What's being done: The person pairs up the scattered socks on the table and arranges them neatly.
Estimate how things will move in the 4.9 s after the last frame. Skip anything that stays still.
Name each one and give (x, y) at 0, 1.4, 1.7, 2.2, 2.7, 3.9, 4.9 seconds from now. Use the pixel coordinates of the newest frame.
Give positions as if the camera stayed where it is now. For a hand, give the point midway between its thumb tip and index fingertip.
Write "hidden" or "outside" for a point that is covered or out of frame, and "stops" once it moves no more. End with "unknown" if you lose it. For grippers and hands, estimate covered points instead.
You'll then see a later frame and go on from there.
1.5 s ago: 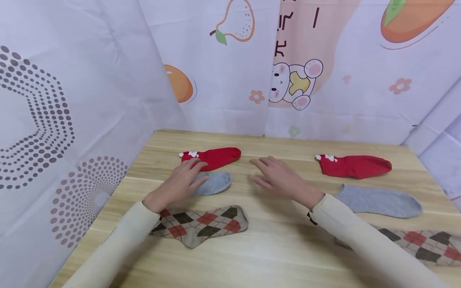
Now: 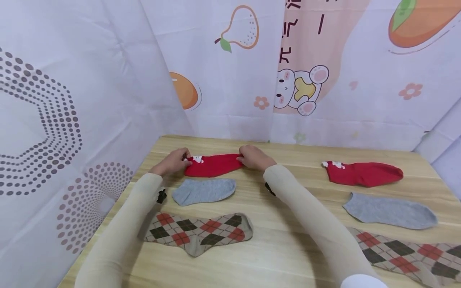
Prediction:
red sock with white decoration: (214, 165) (239, 171) (246, 177) (259, 189) (279, 203) (293, 212) (294, 215)
left hand: (187, 161) (205, 164) (211, 168) (222, 178) (242, 190) (262, 198) (295, 175)
right hand: (238, 160) (274, 169) (284, 176) (300, 188) (322, 202) (330, 209) (378, 177)

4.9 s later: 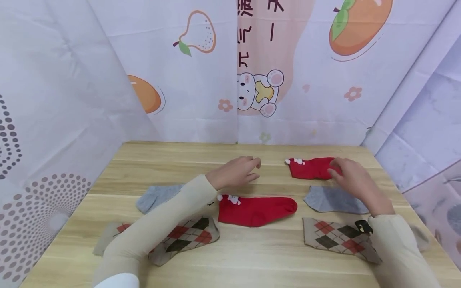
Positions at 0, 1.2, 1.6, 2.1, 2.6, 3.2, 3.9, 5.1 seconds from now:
red sock with white decoration: (317, 168) (320, 169) (312, 177) (307, 170) (295, 171) (278, 175) (259, 193) (254, 210)
left hand: (258, 174) (294, 168) (286, 170) (280, 164) (262, 163) (242, 170) (221, 188) (224, 205)
right hand: (330, 171) (345, 165) (335, 178) (338, 168) (326, 169) (313, 173) (293, 190) (286, 205)

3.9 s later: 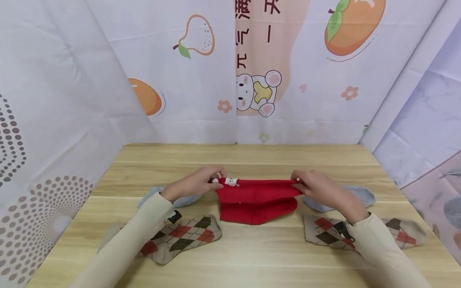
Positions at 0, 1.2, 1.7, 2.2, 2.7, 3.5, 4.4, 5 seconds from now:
red sock with white decoration: (259, 191) (255, 208) (255, 208) (256, 208) (256, 203) (256, 189) (256, 171) (255, 160)
left hand: (222, 186) (225, 203) (242, 230) (243, 234) (243, 225) (246, 205) (249, 185) (248, 172)
right hand: (293, 188) (286, 202) (266, 220) (265, 225) (266, 219) (264, 202) (263, 181) (262, 168)

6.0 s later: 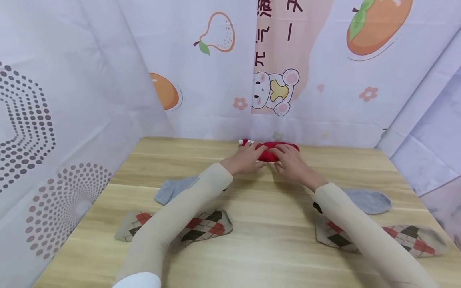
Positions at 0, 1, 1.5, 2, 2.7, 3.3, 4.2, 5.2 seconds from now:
gray ankle sock: (176, 188) (176, 188) (176, 188) (180, 186) (189, 185) (202, 179) (220, 181) (252, 190)
left hand: (266, 158) (202, 161) (173, 169) (163, 188) (170, 178) (180, 178) (194, 182) (222, 190)
right hand: (272, 159) (237, 164) (217, 169) (211, 184) (218, 186) (234, 181) (256, 183) (286, 192)

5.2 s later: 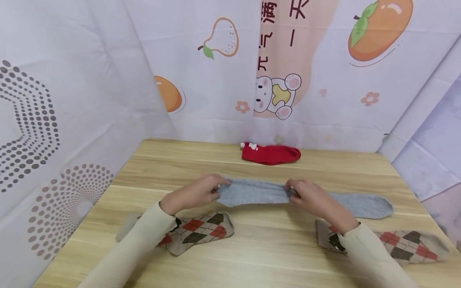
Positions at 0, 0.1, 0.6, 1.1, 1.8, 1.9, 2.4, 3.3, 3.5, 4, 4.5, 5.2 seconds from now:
gray ankle sock: (254, 193) (257, 193) (272, 200) (277, 204) (283, 207) stops
gray ankle sock: (359, 205) (359, 205) (359, 205) (359, 205) (359, 205) (359, 205) (359, 205) (359, 205) (359, 205) (360, 205) (359, 198) (344, 190)
left hand: (224, 192) (227, 194) (242, 199) (247, 204) (264, 200) (271, 199) (297, 198) (335, 193) (334, 196) (337, 198) (334, 188) (308, 185)
right hand: (288, 195) (291, 196) (304, 202) (303, 205) (332, 193) (338, 193) (360, 189) (383, 197) (381, 199) (385, 205) (390, 201) (378, 195)

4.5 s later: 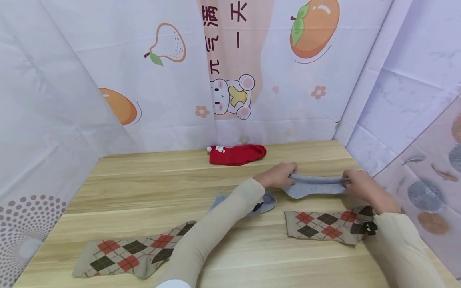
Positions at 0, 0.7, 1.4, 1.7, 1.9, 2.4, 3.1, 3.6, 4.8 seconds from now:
gray ankle sock: (317, 186) (301, 181) (280, 182) (268, 186) (256, 189) (228, 198) (229, 201) stops
left hand: (296, 180) (271, 180) (248, 185) (235, 188) (225, 193) (213, 200) (219, 198) (216, 196) (224, 224)
right hand: (345, 184) (334, 180) (318, 182) (307, 185) (299, 188) (269, 189) (266, 198) (261, 194) (250, 213)

